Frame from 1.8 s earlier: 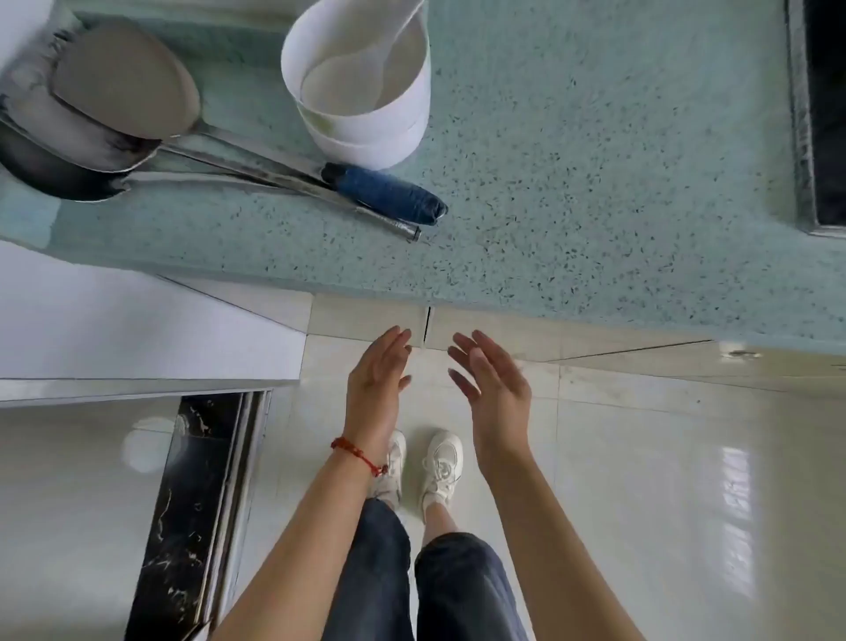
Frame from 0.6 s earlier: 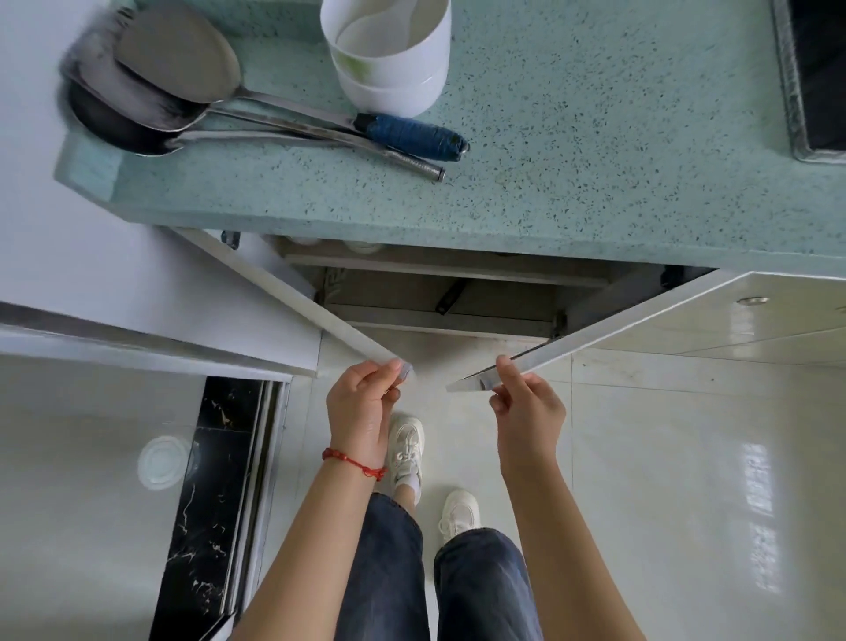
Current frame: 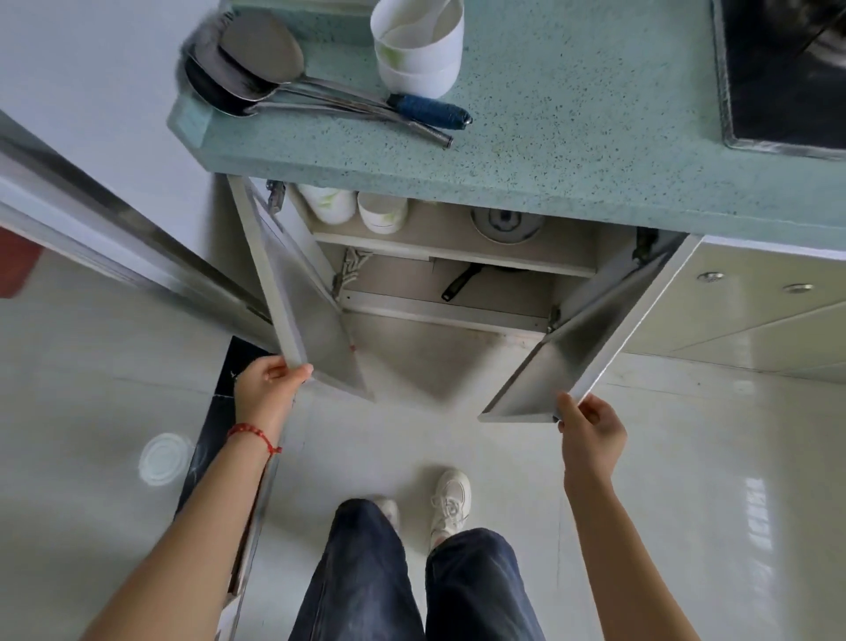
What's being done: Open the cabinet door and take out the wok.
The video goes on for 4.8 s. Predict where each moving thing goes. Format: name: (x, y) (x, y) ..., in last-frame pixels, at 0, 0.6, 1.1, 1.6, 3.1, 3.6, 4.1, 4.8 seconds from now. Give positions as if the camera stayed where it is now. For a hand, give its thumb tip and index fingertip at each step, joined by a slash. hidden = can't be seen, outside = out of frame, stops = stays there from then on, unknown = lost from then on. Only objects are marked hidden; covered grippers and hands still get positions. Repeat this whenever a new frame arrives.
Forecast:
cabinet door: (299, 293) (283, 307) (269, 332) stops
cabinet door: (595, 337) (611, 370) (656, 370) stops
black wok: (473, 272) (473, 272) (473, 272) (473, 272) (492, 262) (490, 263) (492, 260) (497, 287)
left hand: (312, 365)/(304, 361) (235, 399)/(223, 384) (385, 434)/(375, 402) (415, 362)/(400, 340) (441, 303)/(433, 290) (484, 298)/(481, 294) (490, 297)/(488, 299) (486, 333)/(488, 332)
right hand: (560, 395)/(561, 402) (631, 477)/(629, 471) (481, 446)/(503, 421) (497, 359)/(511, 338) (458, 302)/(458, 301) (479, 317)/(476, 316) (478, 303)/(475, 308) (474, 338)/(469, 346)

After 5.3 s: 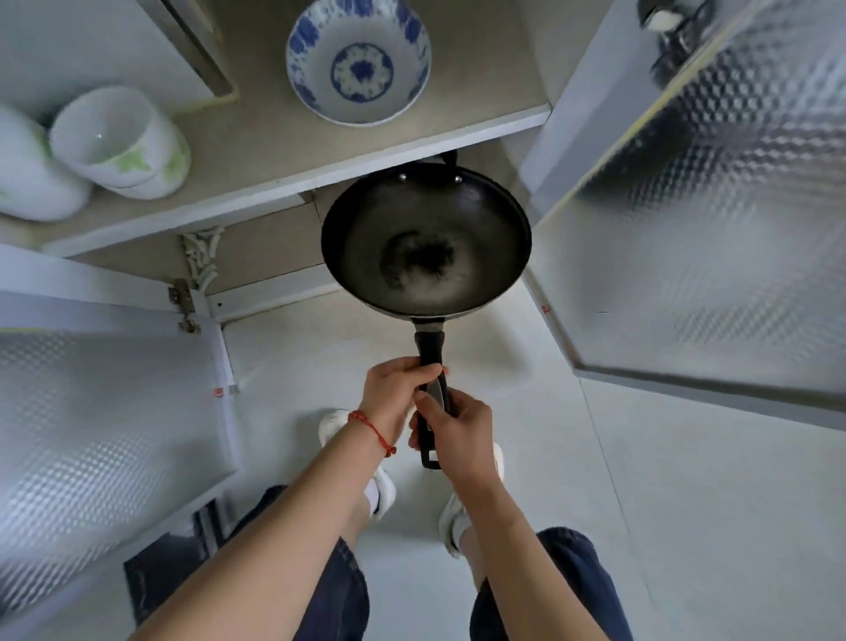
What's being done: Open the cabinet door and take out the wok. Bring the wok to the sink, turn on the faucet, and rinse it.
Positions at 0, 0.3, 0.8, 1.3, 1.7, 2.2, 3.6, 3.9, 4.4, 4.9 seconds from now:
black wok: (426, 242) (440, 315) outside hidden hidden hidden hidden hidden hidden hidden
left hand: (438, 369)/(445, 368) (439, 478)/(449, 477) outside outside outside unknown
right hand: (419, 394)/(420, 416) (411, 526)/(409, 557) outside outside unknown

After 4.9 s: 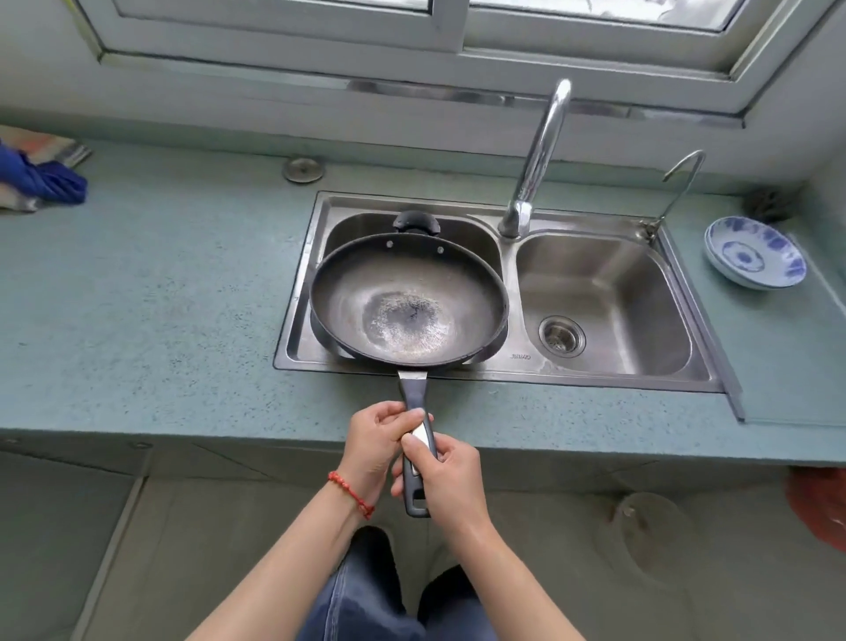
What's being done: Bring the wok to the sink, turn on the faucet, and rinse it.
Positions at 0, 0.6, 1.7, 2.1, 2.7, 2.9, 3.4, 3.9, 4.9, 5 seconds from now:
black wok: (408, 301) (409, 290) (412, 285) (432, 279) (436, 277) (437, 276) (437, 278) (417, 284) (400, 285) (403, 283)
chrome faucet lever: (520, 221) (520, 221) (520, 221) (520, 221) (534, 215) (535, 212) (538, 204) (538, 213) stops
left hand: (421, 411)/(422, 417) (424, 384)/(416, 390) (419, 368)/(420, 365) (426, 364)/(417, 370) (427, 360)/(413, 370) (431, 361)/(418, 369) (430, 362)/(417, 370) (414, 359)/(414, 368) (430, 356)/(434, 374) (434, 361)/(438, 379)
right hand: (403, 436)/(401, 458) (404, 408)/(403, 422) (454, 339)/(450, 337) (522, 258)/(514, 263) (537, 234)/(534, 232) (540, 230)/(541, 227) (542, 219)/(541, 220) (456, 330)/(452, 331) (402, 374)/(404, 385) (408, 382)/(409, 392)

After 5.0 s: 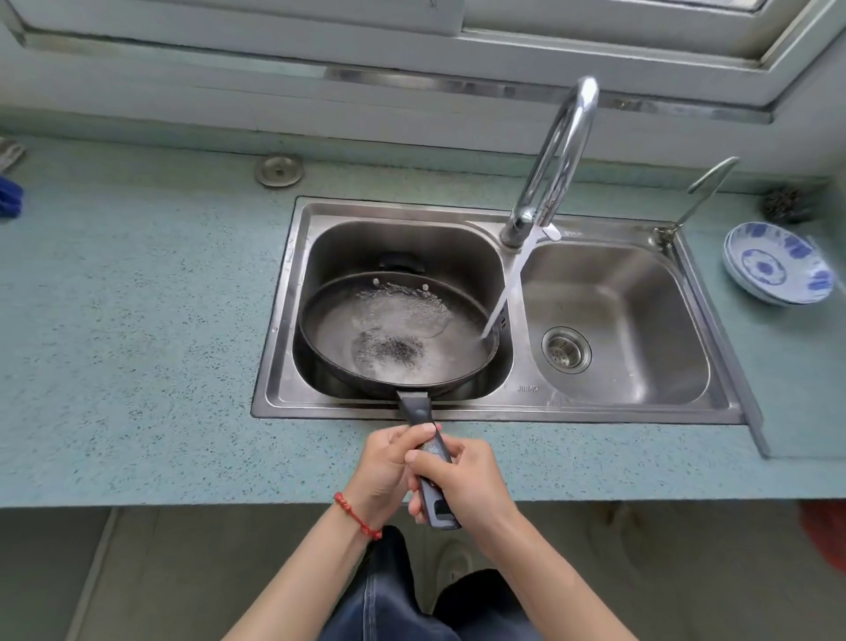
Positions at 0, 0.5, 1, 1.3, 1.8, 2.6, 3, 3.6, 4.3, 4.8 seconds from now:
black wok: (399, 332) (409, 321) (417, 305) (394, 296) (371, 269) (357, 243) (388, 278) (438, 324) (492, 327) (496, 321)
left hand: (439, 428)/(442, 440) (463, 470)/(467, 460) (476, 446)/(479, 431) (469, 448)/(470, 443) (462, 450)/(460, 442) (468, 427)/(461, 423) (464, 435)/(458, 435) (481, 429)/(483, 434) (510, 430)/(513, 430) (511, 427)/(516, 429)
right hand: (409, 457)/(412, 477) (435, 508)/(435, 503) (447, 497)/(453, 504) (457, 505)/(461, 515) (441, 500)/(452, 508) (465, 489)/(459, 493) (464, 488)/(466, 517) (473, 488)/(464, 480) (500, 487)/(501, 492) (503, 486)/(503, 489)

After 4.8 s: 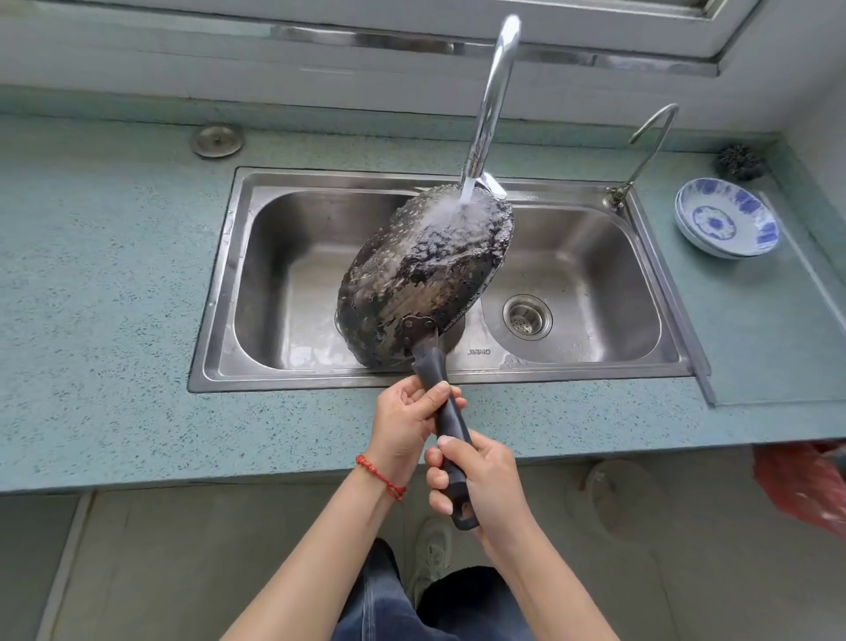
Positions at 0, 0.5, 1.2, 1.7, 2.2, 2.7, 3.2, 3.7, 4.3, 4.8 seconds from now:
black wok: (424, 275) (387, 268) (399, 274) (429, 272) (382, 276) (409, 278) (425, 282) (355, 274) (304, 245) (305, 246)
left hand: (447, 383)/(451, 384) (433, 377)/(440, 370) (450, 379)/(449, 380) (462, 382)/(467, 384) (435, 382)/(438, 386) (442, 384)/(450, 384) (457, 391)/(466, 391) (424, 381)/(441, 372) (421, 375)/(423, 379) (401, 371)/(426, 367)
right hand: (433, 440)/(431, 442) (425, 440)/(422, 437) (429, 425)/(429, 446) (445, 430)/(448, 454) (419, 432)/(421, 459) (429, 438)/(431, 460) (443, 445)/(446, 465) (413, 442)/(422, 466) (399, 425)/(423, 448) (396, 433)/(406, 461)

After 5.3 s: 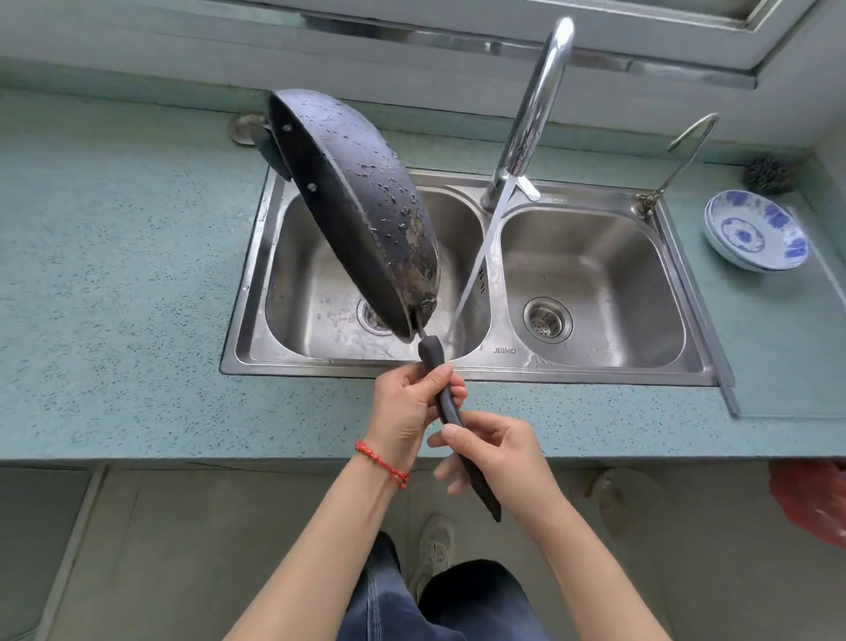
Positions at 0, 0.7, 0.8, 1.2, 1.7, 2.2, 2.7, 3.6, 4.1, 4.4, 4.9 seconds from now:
black wok: (354, 214) (371, 228) (375, 235) (378, 260) (383, 293) (385, 285) (377, 289) (418, 278) (424, 274) (425, 275) (411, 281)
left hand: (450, 365)/(456, 378) (439, 371)/(447, 379) (438, 373)/(449, 381) (430, 384)/(438, 393) (421, 390)/(430, 404) (413, 372)/(420, 385) (405, 361)/(404, 372) (410, 372)/(404, 385) stops
right hand: (441, 427)/(431, 426) (441, 420)/(422, 442) (437, 425)/(423, 445) (421, 435)/(408, 464) (405, 427)/(395, 466) (393, 399)/(386, 426) (381, 373)/(379, 403) (537, 194)/(531, 213) (529, 202)/(528, 210) (509, 204)/(506, 213) (494, 270)/(488, 278)

